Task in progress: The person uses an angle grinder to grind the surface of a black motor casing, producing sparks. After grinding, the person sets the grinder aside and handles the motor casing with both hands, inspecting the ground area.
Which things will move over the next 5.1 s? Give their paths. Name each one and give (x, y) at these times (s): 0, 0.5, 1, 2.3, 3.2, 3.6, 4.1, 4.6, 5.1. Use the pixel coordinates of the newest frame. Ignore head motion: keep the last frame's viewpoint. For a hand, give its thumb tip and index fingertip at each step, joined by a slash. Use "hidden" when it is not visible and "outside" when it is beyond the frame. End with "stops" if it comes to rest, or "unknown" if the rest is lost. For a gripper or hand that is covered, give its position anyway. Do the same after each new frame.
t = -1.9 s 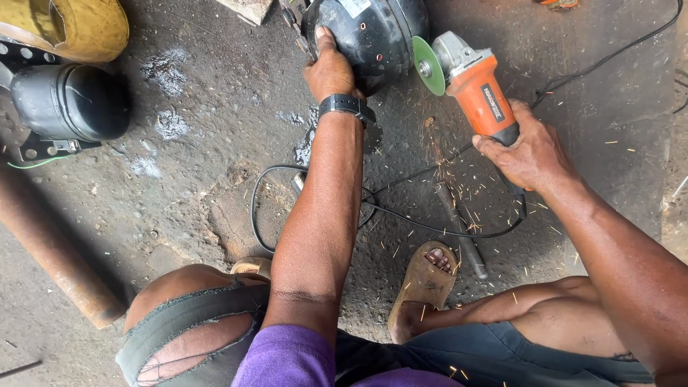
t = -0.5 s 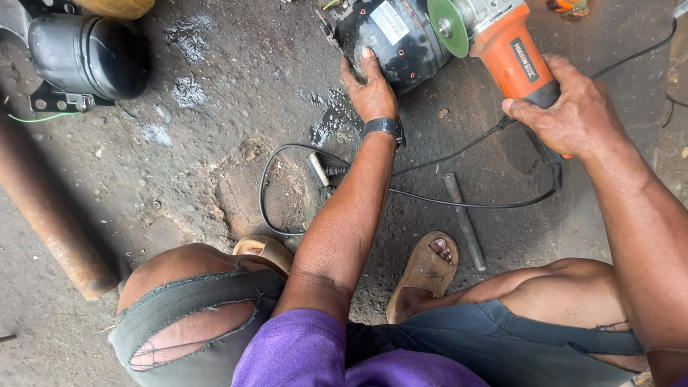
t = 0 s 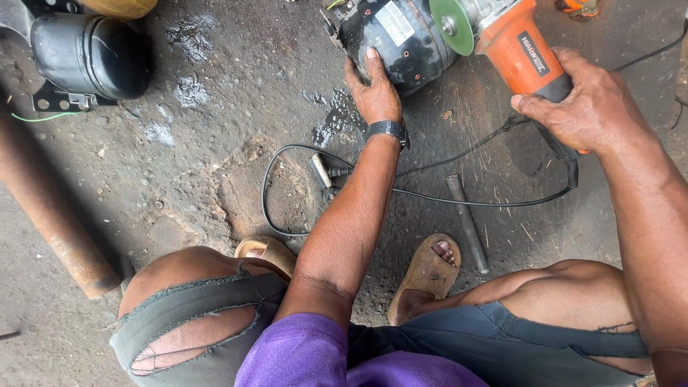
orange angle grinder with green disc: (513, 43) (507, 32) (505, 30) (505, 31) (500, 28) (502, 36) (506, 43) (499, 25) (504, 32)
right hand: (518, 103)/(539, 65) (510, 91)/(533, 47) (508, 88)/(530, 53) (508, 90)/(528, 54) (500, 86)/(525, 46) (504, 94)/(528, 50) (507, 100)/(532, 53) (498, 83)/(522, 49) (508, 86)/(526, 50)

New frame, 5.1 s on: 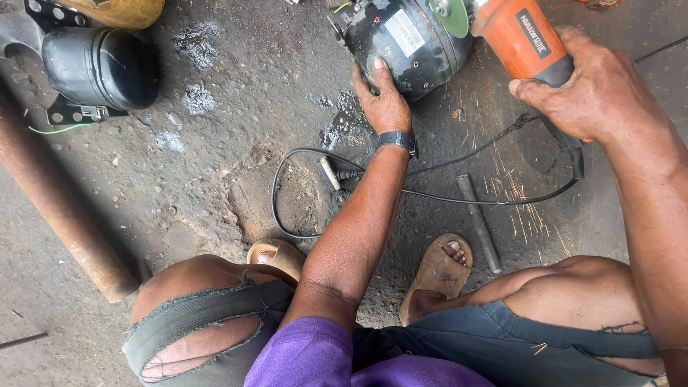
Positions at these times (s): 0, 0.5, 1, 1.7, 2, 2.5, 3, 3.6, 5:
orange angle grinder with green disc: (516, 29) (507, 21) (504, 15) (503, 17) (509, 22) (503, 16) (502, 14) (497, 12) (508, 40)
right hand: (520, 86)/(539, 47) (508, 79)/(532, 40) (503, 71)/(528, 32) (502, 72)/(528, 29) (510, 81)/(535, 35) (497, 64)/(517, 17) (495, 62)/(516, 13) (487, 58)/(517, 16) (504, 89)/(535, 31)

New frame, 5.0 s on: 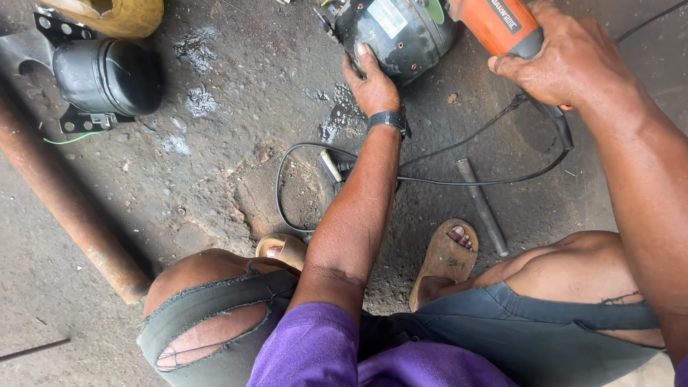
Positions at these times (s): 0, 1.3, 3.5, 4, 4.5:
orange angle grinder with green disc: (495, 17) (554, 61) (532, 85) stops
left hand: (359, 49)/(342, 54) (564, 127)/(545, 76) unknown
right hand: (494, 65)/(520, 6) (557, 16)/(558, 19) (534, 128)/(541, 131) (498, 141)/(501, 87) (463, 160)/(464, 118)

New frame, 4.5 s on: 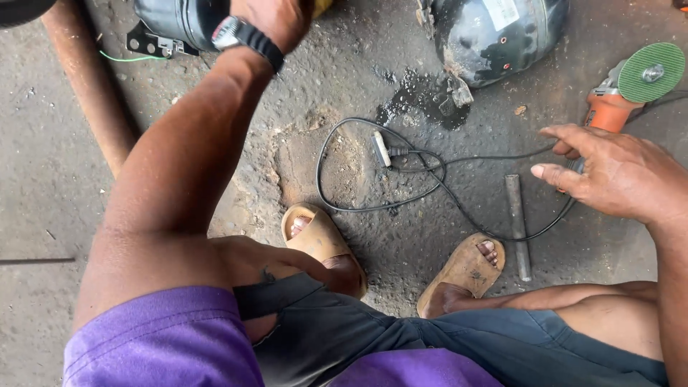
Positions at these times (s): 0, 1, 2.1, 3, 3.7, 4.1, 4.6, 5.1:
large black motor casing with white label: (499, 32) (499, 32) (510, 25) (511, 15) (506, 20) (505, 19) (504, 32) (498, 55)
yellow cut plastic container: hidden (361, 16) (361, 2) stops
right hand: (537, 174)/(546, 132) (462, 130)/(488, 92) (513, 101)/(524, 89) (569, 18)/(559, 14) (541, 46)/(584, 52) (532, 52)/(563, 46) (520, 60)/(544, 70) (532, 54)/(549, 68)

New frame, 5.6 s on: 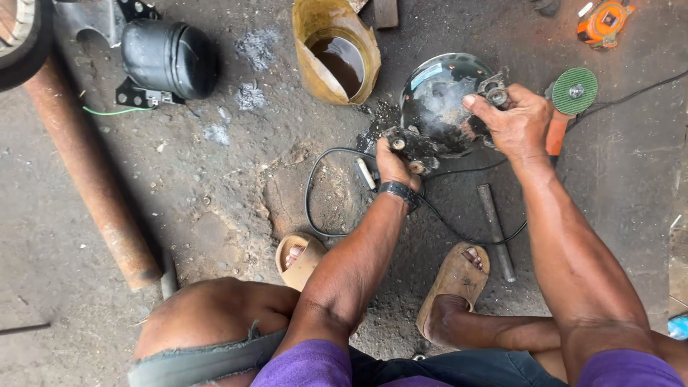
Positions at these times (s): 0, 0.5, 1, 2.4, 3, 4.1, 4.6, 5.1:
large black motor casing with white label: (449, 105) (453, 48) (397, 56) (340, 48) (339, 38) (341, 46) (320, 47) (337, 43)
left hand: (398, 134)/(408, 131) (385, 127)/(407, 112) (358, 105)/(389, 80) outside outside/(261, 2) (280, 12)/(259, 7) (250, 12)/(236, 20) (279, 6)/(258, 18)
right hand: (470, 97)/(494, 105) (450, 46)/(525, 32) (331, 31)/(376, 10) unknown

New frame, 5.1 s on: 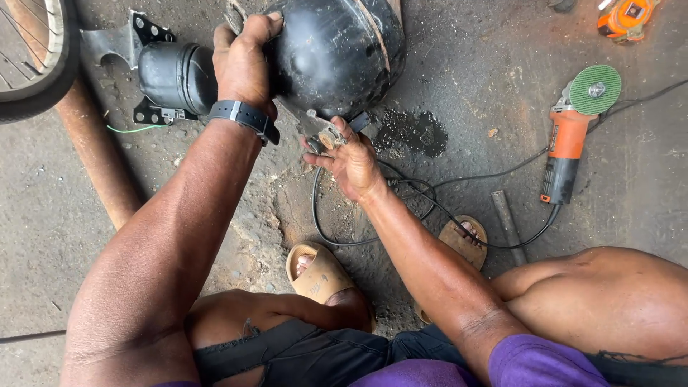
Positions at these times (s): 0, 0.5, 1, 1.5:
left hand: (272, 21)/(254, 34) (263, 4)/(238, 1) (251, 2)/(241, 25) (260, 2)/(243, 17)
right hand: (334, 150)/(332, 122) (339, 133)/(327, 120) (368, 115)/(338, 107) (347, 120)/(329, 116)

